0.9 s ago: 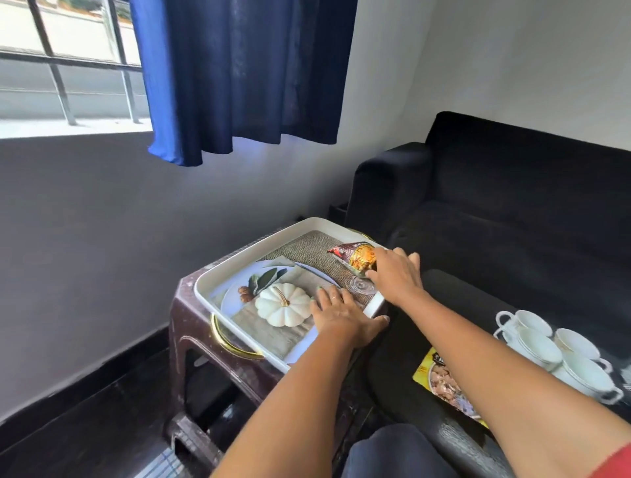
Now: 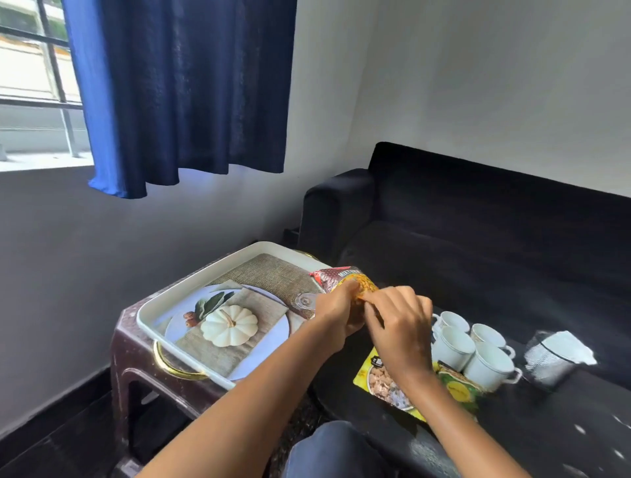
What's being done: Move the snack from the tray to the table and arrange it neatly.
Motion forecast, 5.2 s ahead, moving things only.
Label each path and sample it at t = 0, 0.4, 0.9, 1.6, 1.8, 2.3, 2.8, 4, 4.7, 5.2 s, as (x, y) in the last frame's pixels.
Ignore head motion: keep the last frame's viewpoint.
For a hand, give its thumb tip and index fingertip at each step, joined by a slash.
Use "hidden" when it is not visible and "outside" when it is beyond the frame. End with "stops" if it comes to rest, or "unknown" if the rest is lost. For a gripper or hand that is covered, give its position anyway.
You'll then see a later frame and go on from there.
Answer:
maroon and orange Mixture snack packet: (350, 284) (405, 332) (442, 355) (443, 362) (444, 363) (452, 362) (448, 363) (463, 356) (452, 360) (461, 380)
left hand: (359, 283)/(359, 295) (409, 326)/(404, 330) (418, 341)/(416, 352) (424, 360)/(425, 365) (425, 357)/(423, 363) (416, 336)/(413, 343) (433, 348)/(431, 352) (420, 327)/(423, 328) (405, 354)/(399, 357) (444, 321)/(448, 331)
right hand: (371, 303)/(368, 304) (428, 335)/(423, 333) (449, 335)/(441, 338) (450, 342)/(448, 347) (451, 343)/(449, 348) (464, 345)/(464, 356) (454, 347)/(450, 356) (474, 345)/(477, 346) (457, 343)/(467, 347) (461, 365)/(474, 345)

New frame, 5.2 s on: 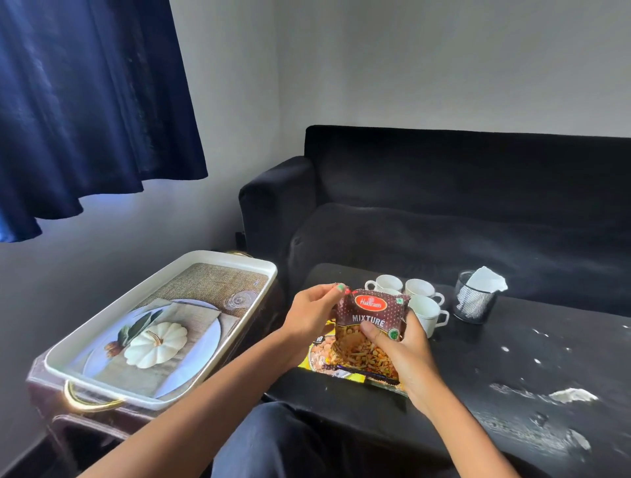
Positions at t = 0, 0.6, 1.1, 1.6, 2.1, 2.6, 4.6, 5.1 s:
maroon and orange Mixture snack packet: (368, 335) (467, 368) (483, 387) (463, 384) (447, 378) (448, 376) (458, 376) (458, 376)
left hand: (344, 286)/(353, 293) (429, 308)/(441, 314) (470, 343)/(469, 331) (422, 365)/(408, 326) (430, 374)/(410, 328) (436, 369)/(419, 328) unknown
right hand: (359, 322)/(381, 299) (458, 360)/(473, 341) (478, 365)/(500, 367) (457, 386)/(495, 358) (437, 379)/(475, 347) (436, 377)/(476, 346) unknown

